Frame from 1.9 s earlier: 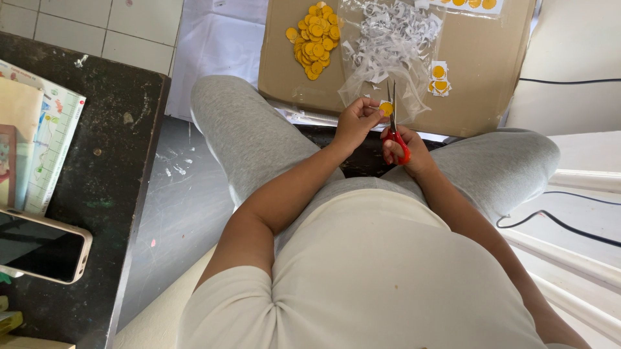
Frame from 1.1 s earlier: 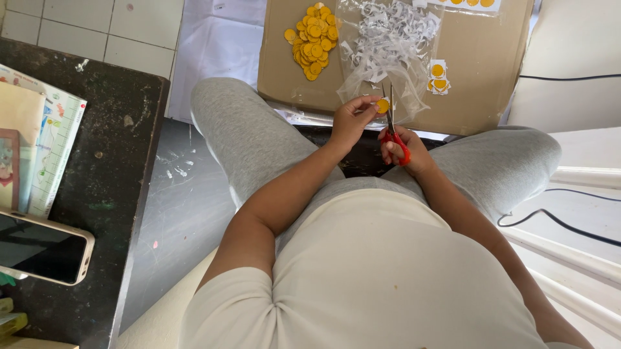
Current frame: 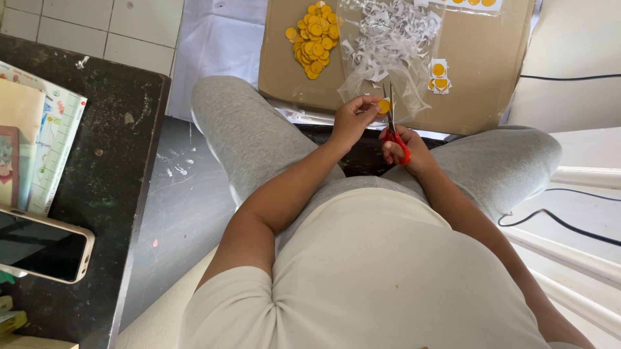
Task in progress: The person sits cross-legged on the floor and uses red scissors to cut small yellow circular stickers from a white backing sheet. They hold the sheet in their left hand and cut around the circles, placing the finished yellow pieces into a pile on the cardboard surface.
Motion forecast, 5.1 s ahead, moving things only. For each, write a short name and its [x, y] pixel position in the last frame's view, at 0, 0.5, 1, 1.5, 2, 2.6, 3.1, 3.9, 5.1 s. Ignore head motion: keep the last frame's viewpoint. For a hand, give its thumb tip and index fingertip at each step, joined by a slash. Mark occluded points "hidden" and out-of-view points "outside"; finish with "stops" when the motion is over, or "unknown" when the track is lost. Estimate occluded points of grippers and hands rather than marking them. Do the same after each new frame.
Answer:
right hand: [384, 145]/[381, 137] [384, 142]/[382, 136] [382, 140]/[383, 133] [385, 139]/[382, 133] stops

